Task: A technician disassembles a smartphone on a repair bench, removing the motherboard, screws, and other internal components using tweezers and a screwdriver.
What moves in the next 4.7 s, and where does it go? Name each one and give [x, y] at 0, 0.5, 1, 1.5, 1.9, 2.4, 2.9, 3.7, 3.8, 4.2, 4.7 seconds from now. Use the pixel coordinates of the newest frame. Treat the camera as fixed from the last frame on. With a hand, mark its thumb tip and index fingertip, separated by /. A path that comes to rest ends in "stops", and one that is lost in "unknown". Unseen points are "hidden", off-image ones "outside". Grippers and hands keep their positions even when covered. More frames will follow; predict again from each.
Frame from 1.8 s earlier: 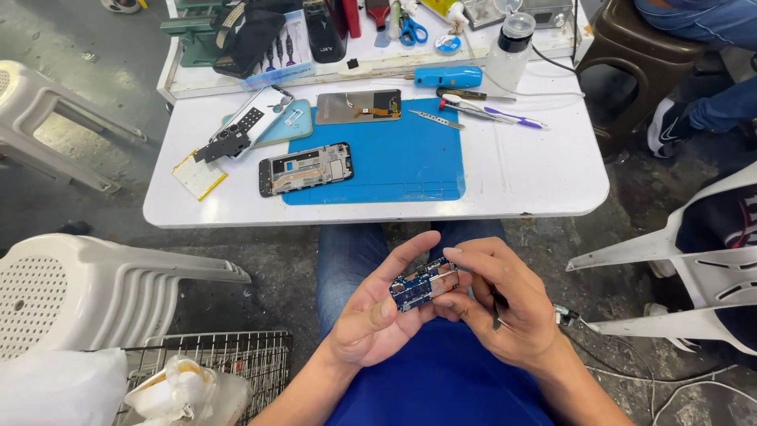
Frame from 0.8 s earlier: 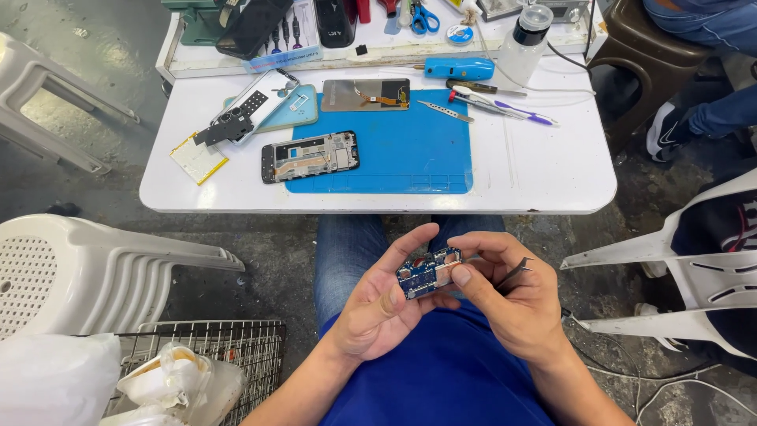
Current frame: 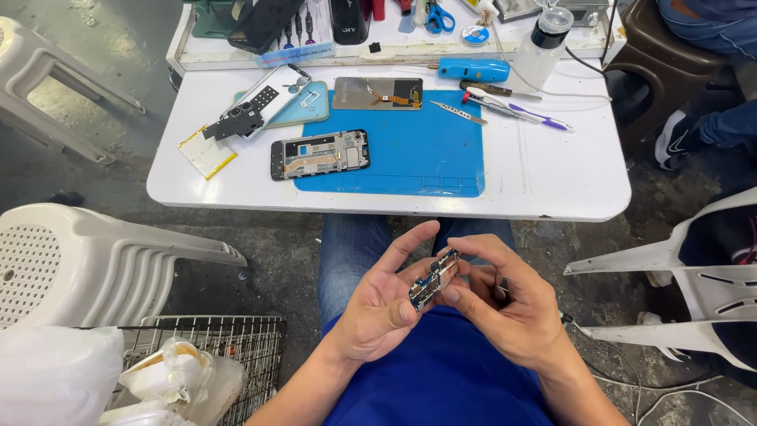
phone motherboard with copper shield: [434, 278] [433, 264] [431, 258] [426, 260] [426, 262] [419, 256] [426, 270] [430, 270] [429, 267] [421, 258] [438, 258]
curved metal tweezers: [502, 285] [489, 275] [489, 269] [488, 268] [492, 266] [485, 264] [490, 272] [494, 273] [493, 270] [485, 272] [504, 252]
left hand: [411, 310]/[434, 227] [425, 296]/[435, 228] [408, 282]/[435, 227] [395, 273]/[437, 224] [393, 274]/[437, 226] [417, 271]/[419, 221] [447, 302]/[425, 230] [450, 298]/[428, 231] [447, 298]/[426, 231] [436, 280]/[406, 222] [423, 279]/[412, 229]
right hand: [451, 290]/[454, 245] [446, 277]/[441, 229] [449, 277]/[452, 226] [451, 277]/[448, 234] [454, 276]/[445, 238] [443, 264]/[443, 218] [452, 279]/[438, 250] [457, 277]/[441, 251] [457, 275]/[442, 249] [446, 276]/[442, 269] [472, 255]/[463, 256]

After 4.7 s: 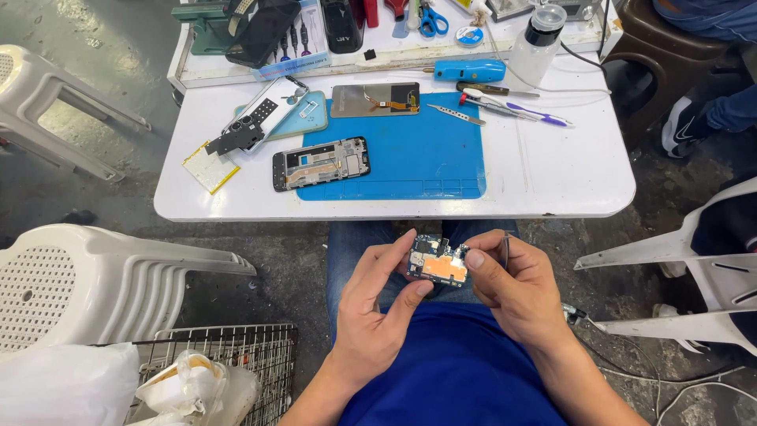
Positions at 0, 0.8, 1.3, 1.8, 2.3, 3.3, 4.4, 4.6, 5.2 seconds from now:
phone motherboard with copper shield: [439, 260] [441, 257] [440, 167] [434, 2] [432, 46] [431, 50] [432, 55] [435, 63] [415, 105]
curved metal tweezers: [505, 251] [498, 239] [509, 151] [490, 93] [473, 43] hidden [461, 54] [465, 62] [447, 93]
left hand: [424, 282]/[412, 233] [424, 278]/[413, 235] [418, 185]/[411, 137] [417, 15]/outside [416, 47]/outside [414, 46]/outside [412, 38]/[416, 18] [412, 46]/[417, 24] [337, 176]/[330, 132]
right hand: [473, 256]/[465, 257] [473, 245]/[473, 256] [473, 157]/[476, 166] [439, 22]/outside [436, 60]/[448, 6] [454, 38]/[454, 19] [429, 71]/[436, 28] [431, 92]/[444, 25] [427, 125]/[416, 62]

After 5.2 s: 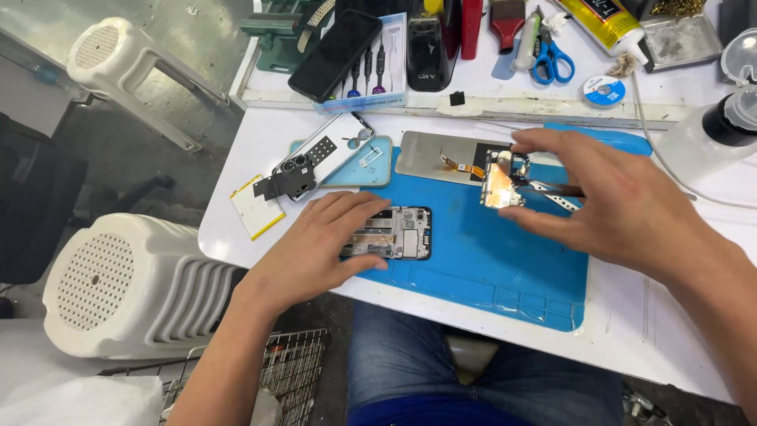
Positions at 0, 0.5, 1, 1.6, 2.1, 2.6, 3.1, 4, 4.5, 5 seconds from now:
phone motherboard with copper shield: [504, 180] [488, 222] [469, 245] [470, 248] [465, 248] [511, 228] stops
black phone chassis frame: [378, 232] [422, 246] [424, 243] [421, 245] [422, 243] [466, 223] [470, 228] [466, 224] [481, 223] [490, 223]
curved metal tweezers: [554, 191] [517, 221] [499, 237] [487, 245] [481, 235] [578, 199] [545, 289] [555, 305] [565, 304] [554, 268]
left hand: [386, 265]/[388, 203] [429, 273]/[445, 238] [426, 270]/[432, 248] [424, 269]/[428, 247] [425, 267]/[429, 247] [466, 252]/[473, 230] [474, 260]/[480, 235] [466, 267]/[470, 264] [487, 252]/[469, 258] [484, 248]/[474, 257]
right hand: [515, 224]/[518, 140] [497, 253]/[474, 189] [477, 275]/[453, 208] [469, 284]/[456, 220] [464, 288]/[455, 212] [565, 200]/[521, 186] [549, 273]/[509, 250] [564, 287]/[513, 261] [561, 270]/[534, 244] [535, 258]/[520, 240]

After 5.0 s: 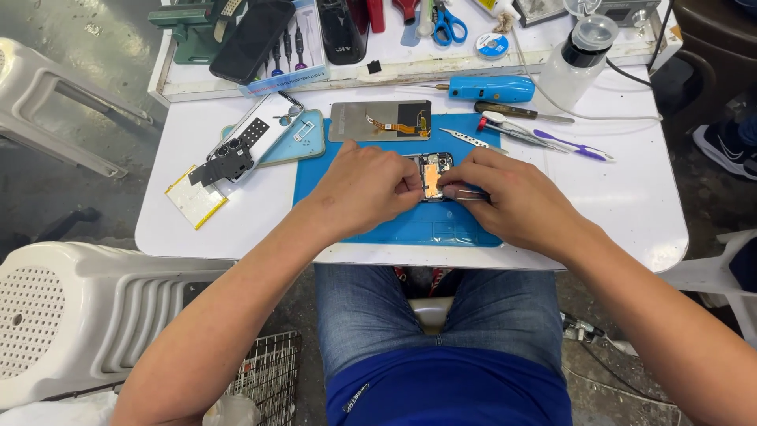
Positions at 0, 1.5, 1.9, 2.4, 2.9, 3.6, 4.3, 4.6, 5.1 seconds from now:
black phone chassis frame: [416, 173] [424, 176] [426, 175] [431, 177] [402, 168] [399, 169] [397, 169] [396, 170] [394, 179]
curved metal tweezers: [471, 195] [476, 199] [486, 190] [487, 191] [496, 173] [458, 173] [439, 165] [439, 166] [433, 166]
left hand: [413, 191]/[406, 202] [422, 182]/[411, 199] [421, 181]/[407, 197] [422, 179]/[412, 191] [430, 202]/[438, 195] [422, 199]/[434, 198] [419, 200]/[428, 199] [419, 199]/[426, 198] [404, 200]/[404, 198]
right hand: [454, 190]/[441, 178] [461, 192]/[451, 174] [471, 189]/[464, 174] [473, 186]/[467, 175] [484, 168]/[474, 162] [449, 189]/[448, 180] [435, 191]/[442, 177] stops

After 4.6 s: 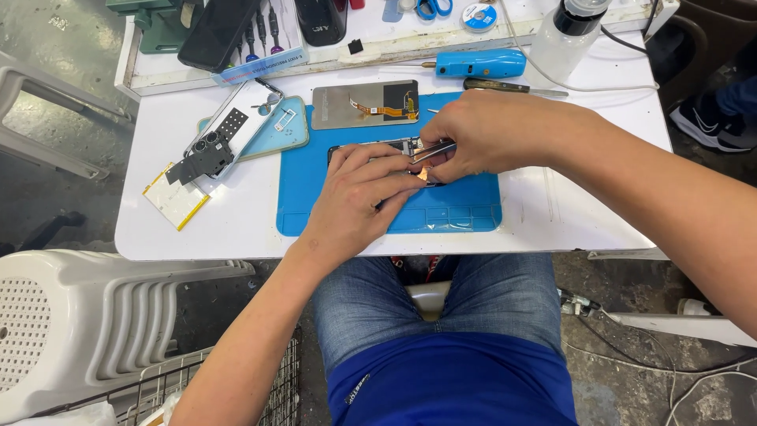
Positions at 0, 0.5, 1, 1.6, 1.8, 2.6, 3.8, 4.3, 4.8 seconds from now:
curved metal tweezers: [433, 150] [427, 151] [471, 156] [468, 173] [466, 168] [453, 148] [452, 142] [450, 137] [445, 148]
left hand: [414, 186]/[421, 185] [399, 188]/[398, 186] [418, 192]/[427, 181] [423, 187]/[431, 157] [425, 188]/[433, 167] [417, 187]/[425, 173] [411, 190]/[423, 174] stops
right hand: [435, 178]/[439, 164] [433, 180]/[441, 162] [479, 152]/[469, 164] [468, 174]/[450, 159] [470, 170]/[448, 155] [465, 156]/[438, 141] [458, 144]/[447, 147] [455, 140]/[444, 145] [456, 149]/[436, 146]

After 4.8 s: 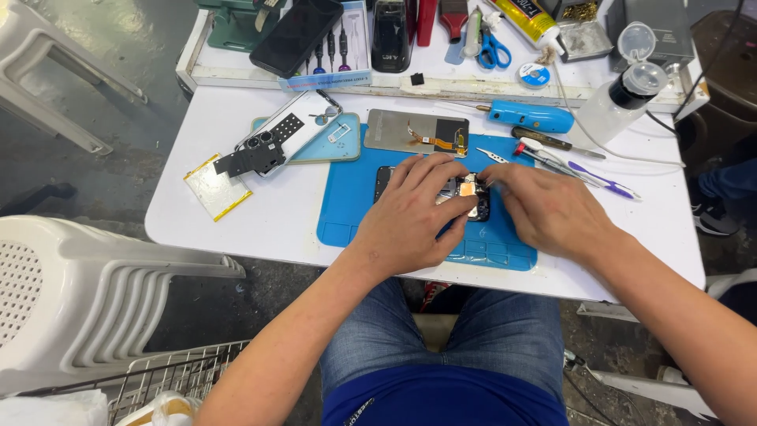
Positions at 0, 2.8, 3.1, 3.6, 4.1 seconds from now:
curved metal tweezers: [497, 187] [604, 211] [602, 215] [601, 220] [583, 221]
left hand: [462, 218]/[470, 205] [521, 142]/[502, 148] [463, 166]/[462, 154] [484, 222]/[503, 157] [466, 221]/[466, 176]
right hand: [507, 189]/[489, 184] [614, 228]/[589, 210] [578, 231]/[570, 202] [589, 221]/[577, 208] [572, 224]/[568, 206]

